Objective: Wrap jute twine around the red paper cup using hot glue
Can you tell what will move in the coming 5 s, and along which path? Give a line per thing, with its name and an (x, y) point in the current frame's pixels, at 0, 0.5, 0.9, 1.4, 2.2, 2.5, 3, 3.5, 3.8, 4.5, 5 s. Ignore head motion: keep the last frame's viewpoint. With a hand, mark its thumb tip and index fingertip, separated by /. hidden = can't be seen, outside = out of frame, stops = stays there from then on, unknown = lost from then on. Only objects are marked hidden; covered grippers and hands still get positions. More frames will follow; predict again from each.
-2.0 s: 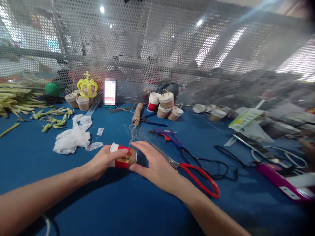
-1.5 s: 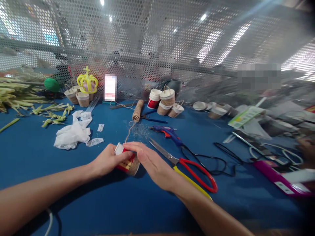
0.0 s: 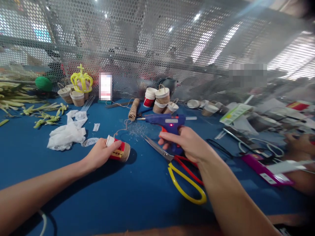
blue hot glue gun: (166, 125) (156, 148) (153, 152) (153, 156) (154, 153) (154, 155) (156, 150) (156, 149) (156, 149) (155, 153) (155, 153)
left hand: (123, 142)/(115, 153) (123, 139)/(121, 151) (123, 139)/(125, 148) (123, 139)/(123, 148) (123, 141)/(123, 150) (123, 142)/(124, 151) (124, 144)/(124, 154) (124, 146)/(122, 157) (124, 146)/(119, 158) (124, 142)/(126, 153) (124, 142)/(124, 152)
right hand: (159, 133)/(159, 135) (149, 155)/(156, 162) (149, 154)/(147, 157) (149, 160)/(150, 163) (151, 157)/(151, 159) (152, 157)/(151, 162) (152, 154)/(157, 165) (152, 156)/(158, 165) (151, 154)/(162, 166) (152, 157)/(151, 164) (154, 157)/(150, 163)

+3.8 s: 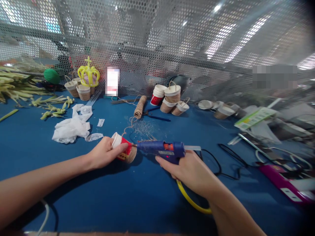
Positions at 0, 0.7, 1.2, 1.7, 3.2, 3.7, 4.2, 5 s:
red paper cup: (125, 149) (125, 148) (125, 148) (126, 149) (125, 147) (125, 147) (127, 150) (129, 158)
blue hot glue gun: (163, 150) (162, 155) (162, 155) (166, 151) (180, 123) (175, 121) (176, 124) (177, 133)
jute twine strand: (127, 128) (127, 128) (127, 128) (127, 128) (127, 128) (127, 128) (127, 128) (137, 144)
left hand: (128, 145)/(122, 156) (129, 140)/(129, 151) (129, 140)/(128, 150) (129, 143)/(127, 154) (128, 141)/(124, 153) (127, 141)/(123, 152) (130, 145)/(124, 156) (134, 153)/(126, 163)
right hand: (157, 156)/(168, 169) (158, 158)/(156, 166) (160, 159)/(155, 165) (161, 154)/(158, 160) (172, 127)/(174, 134) (173, 122)/(176, 132) unknown

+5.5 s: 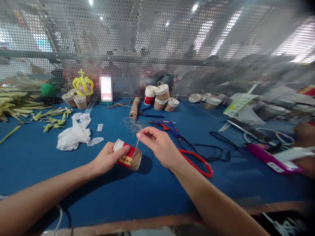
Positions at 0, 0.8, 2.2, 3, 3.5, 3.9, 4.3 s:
red paper cup: (128, 156) (127, 156) (121, 144) stops
jute twine strand: (138, 140) (137, 142) (131, 137) (128, 129) (127, 129) stops
left hand: (131, 146)/(125, 157) (130, 149)/(128, 160) (119, 133)/(124, 136) (120, 135)/(126, 138) stops
right hand: (137, 134)/(139, 137) (135, 138)/(136, 141) (133, 140)/(134, 140) (133, 147)/(133, 143) stops

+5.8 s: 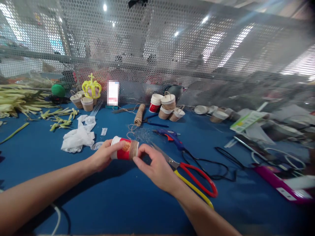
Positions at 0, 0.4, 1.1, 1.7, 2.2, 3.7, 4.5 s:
blue hot glue gun: (171, 137) (171, 137) (171, 137) (171, 137) (171, 137) (170, 134) (155, 152)
left hand: (127, 142)/(130, 147) (127, 139)/(126, 147) (128, 145)/(124, 151) (128, 139)/(126, 145) (131, 148)/(132, 148) (127, 138)/(124, 147) (126, 138)/(126, 148)
right hand: (136, 156)/(139, 159) (132, 163)/(131, 167) (162, 138)/(154, 138) (134, 158)/(132, 140) (136, 149)/(132, 143) (172, 137)/(173, 138) (148, 158)/(149, 156)

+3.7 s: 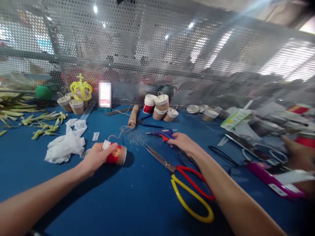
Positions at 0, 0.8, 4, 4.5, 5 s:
blue hot glue gun: (165, 136) (150, 158) (150, 165) (150, 158) (150, 165)
left hand: (119, 143)/(117, 153) (119, 143)/(119, 154) (119, 145)/(120, 156) (120, 147)/(124, 155) unknown
right hand: (166, 139)/(168, 140) (143, 165)/(144, 162) (144, 168)/(147, 172) (144, 161)/(145, 160) (145, 168)/(146, 171)

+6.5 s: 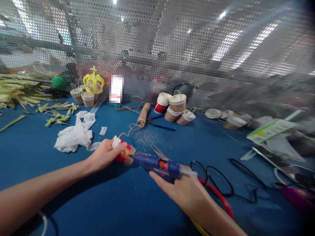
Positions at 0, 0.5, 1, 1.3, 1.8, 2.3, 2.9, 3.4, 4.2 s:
red paper cup: (124, 151) (125, 151) (125, 154) (124, 154) (123, 151) (123, 151) (127, 160) (128, 165) (129, 166)
blue hot glue gun: (159, 167) (158, 168) (161, 160) (160, 158) (178, 139) (174, 138) (180, 143) stops
jute twine strand: (125, 134) (125, 134) (125, 134) (125, 134) (125, 134) (125, 134) (130, 148) (143, 150) (141, 151)
left hand: (127, 143)/(125, 154) (126, 143)/(123, 155) (127, 147)/(127, 157) (126, 150)/(119, 162) (125, 145)/(119, 156) (125, 146)/(120, 157) (131, 158)/(119, 168) (133, 156)/(128, 165) (131, 162)/(130, 171)
right hand: (151, 169)/(153, 172) (151, 172)/(151, 175) (153, 166)/(153, 162) (153, 163)/(159, 169) (171, 144)/(173, 148) (174, 138)/(182, 145) (130, 143)/(130, 144) (143, 140)/(143, 143) (139, 146)/(138, 149)

